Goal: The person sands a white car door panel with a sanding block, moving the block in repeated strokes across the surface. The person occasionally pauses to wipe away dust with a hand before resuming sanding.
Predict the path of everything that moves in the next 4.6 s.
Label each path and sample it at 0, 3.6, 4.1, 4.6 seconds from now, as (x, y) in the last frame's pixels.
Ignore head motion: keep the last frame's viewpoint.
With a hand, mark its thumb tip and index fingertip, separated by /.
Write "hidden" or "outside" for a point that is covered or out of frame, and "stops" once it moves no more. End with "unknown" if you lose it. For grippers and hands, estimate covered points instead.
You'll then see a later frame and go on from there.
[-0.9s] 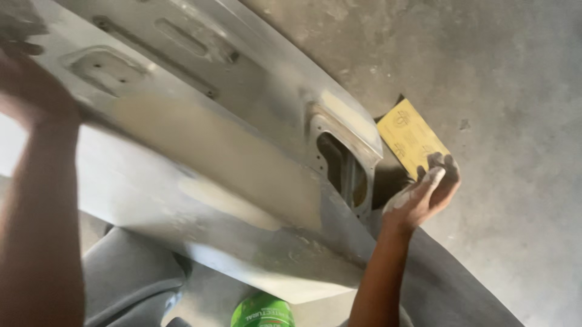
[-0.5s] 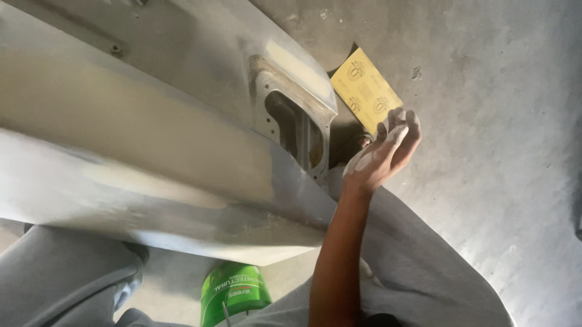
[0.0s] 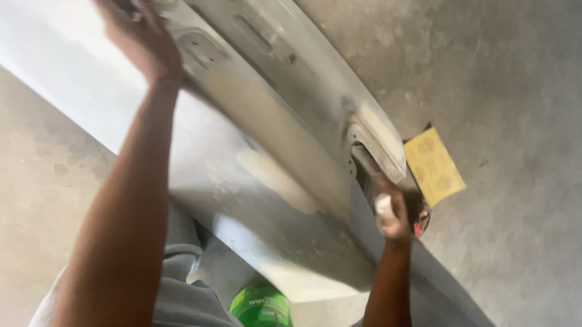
dark sanding block: (127, 9) hidden hidden (221, 1)
white car body panel: (205, 104) (224, 106) (229, 97) (218, 75)
right hand: (372, 195)/(355, 149) (373, 254)/(356, 200) (389, 275)/(371, 220) (264, 59)/(272, 6)

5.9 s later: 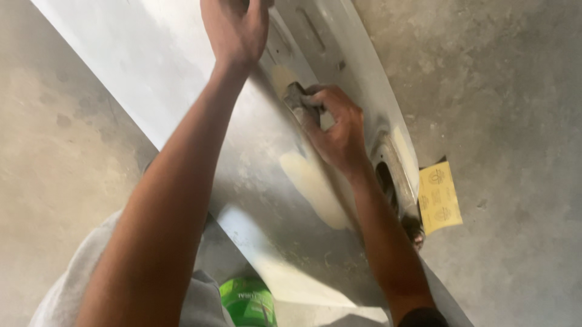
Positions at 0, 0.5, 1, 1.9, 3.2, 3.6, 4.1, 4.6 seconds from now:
dark sanding block: (300, 102) (304, 97) (310, 99) (309, 97) (306, 102) (302, 109) (301, 96) (311, 97)

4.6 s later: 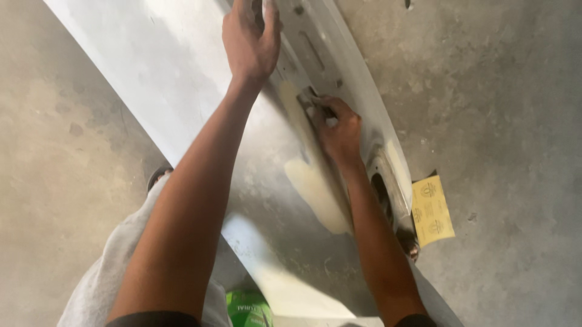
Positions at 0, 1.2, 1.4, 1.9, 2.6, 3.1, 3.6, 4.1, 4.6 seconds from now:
dark sanding block: (311, 103) (306, 121) (286, 85) (301, 104) (276, 76) (303, 124) (302, 106) (302, 107) (306, 119)
left hand: outside/(269, 4) outside outside (226, 2)/(250, 1) (217, 2)/(246, 6) (217, 3)/(246, 9) (228, 4)/(249, 11) (238, 3)/(253, 10) (241, 2)/(253, 7)
right hand: (313, 115)/(313, 103) (302, 121)/(305, 102) (299, 112)/(302, 96) (295, 110)/(297, 89) (292, 109)/(292, 90) (296, 117)/(296, 99) (302, 118)/(303, 101) (298, 113)/(300, 101) (299, 114)/(299, 99)

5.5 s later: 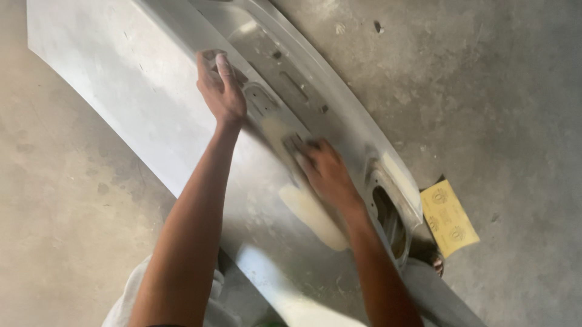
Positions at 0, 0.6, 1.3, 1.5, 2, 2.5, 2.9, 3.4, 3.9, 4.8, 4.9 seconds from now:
dark sanding block: (295, 147) (292, 147) (292, 144) (284, 135) (292, 146) (272, 123) (292, 148) (285, 131) (270, 125) (287, 142) (264, 118)
left hand: (218, 55)/(226, 56) (226, 53)/(233, 51) (213, 54)/(228, 60) (211, 54)/(227, 59) (215, 56)/(230, 63) (211, 61)/(228, 67) (214, 60)/(229, 68) (214, 59)/(229, 65) (210, 62)/(227, 68) (207, 60)/(225, 66) (205, 61)/(224, 66)
right hand: (294, 145)/(290, 133) (290, 148)/(284, 133) (285, 140)/(285, 125) (281, 138)/(281, 122) (290, 146)/(290, 130) (287, 145)/(284, 131) (293, 150)/(288, 134) (288, 150)/(285, 134) (283, 146)/(277, 127) stops

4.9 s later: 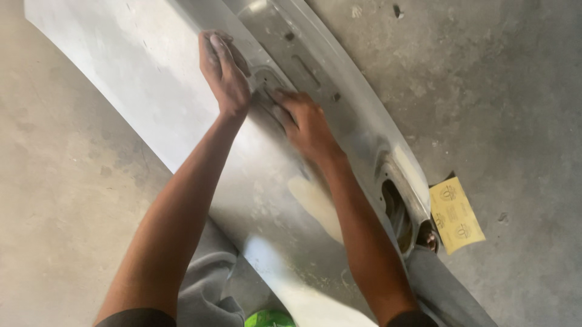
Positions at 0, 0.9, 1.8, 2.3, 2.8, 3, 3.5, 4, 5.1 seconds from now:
dark sanding block: (272, 101) (314, 143) (289, 111) (308, 126) (309, 141) (286, 118) (291, 111) (308, 133) (315, 144)
left hand: (213, 35)/(232, 42) (217, 34)/(236, 42) (222, 34)/(239, 42) (227, 33)/(243, 41) (227, 35)/(244, 42) (228, 34)/(244, 41) (234, 31)/(250, 43) (242, 38)/(245, 37) (224, 28)/(241, 38)
right hand: (291, 130)/(284, 110) (310, 148)/(306, 131) (302, 134)/(299, 117) (305, 133)/(303, 116) (305, 143)/(302, 125) (296, 140)/(293, 124) (300, 134)/(301, 123) (301, 133)/(305, 117) (306, 135)/(301, 115)

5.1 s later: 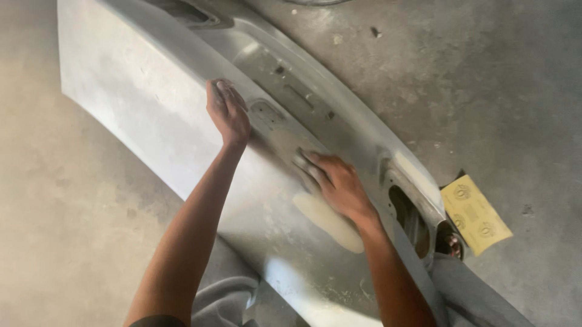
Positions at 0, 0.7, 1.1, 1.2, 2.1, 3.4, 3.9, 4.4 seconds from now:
dark sanding block: (306, 164) (293, 158) (271, 138) (270, 138) (317, 157) (283, 138) (291, 142) (276, 134)
right hand: (296, 157)/(289, 141) (292, 161)/(282, 140) (285, 158)/(274, 137) (283, 158)/(274, 138) (310, 170)/(317, 141) (287, 144)/(284, 125) (290, 146)/(288, 126) (285, 147)/(280, 123)

